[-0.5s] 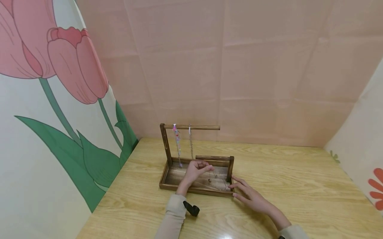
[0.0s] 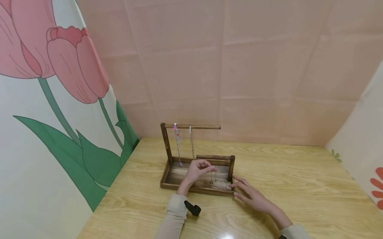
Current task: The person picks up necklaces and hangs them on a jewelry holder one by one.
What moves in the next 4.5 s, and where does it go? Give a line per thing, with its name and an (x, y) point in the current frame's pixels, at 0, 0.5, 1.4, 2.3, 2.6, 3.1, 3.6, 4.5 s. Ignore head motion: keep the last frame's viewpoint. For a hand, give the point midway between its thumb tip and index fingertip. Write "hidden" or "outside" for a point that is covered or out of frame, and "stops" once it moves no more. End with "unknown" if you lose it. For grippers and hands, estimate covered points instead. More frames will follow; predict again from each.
thin gold necklace with pendant: (213, 176) (213, 176) (209, 172) (200, 169) (197, 168) (194, 167) (194, 165) (196, 154)
left hand: (220, 169) (220, 168) (214, 162) (204, 157) (202, 155) (197, 152) (197, 150) (202, 143)

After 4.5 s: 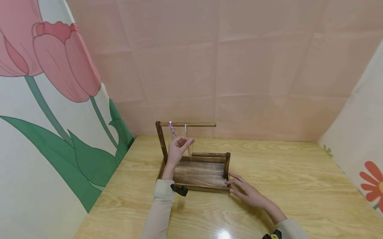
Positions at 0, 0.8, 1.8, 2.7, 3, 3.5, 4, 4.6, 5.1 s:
thin gold necklace with pendant: (192, 152) (199, 147) (210, 145) (214, 141) (216, 140) (216, 137) (213, 135) (216, 134) (217, 132)
left hand: (198, 141) (205, 136) (218, 134) (223, 129) (224, 128) (224, 125) (222, 121) (225, 120) (226, 119)

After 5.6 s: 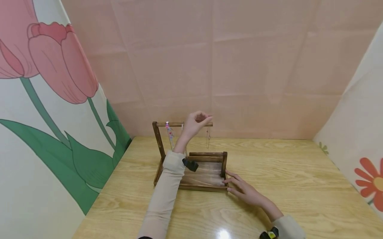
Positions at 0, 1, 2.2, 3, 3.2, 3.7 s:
thin gold necklace with pendant: (208, 133) (203, 133) (200, 136) stops
left hand: (218, 119) (210, 119) (207, 126) (206, 131) (206, 132) (205, 133)

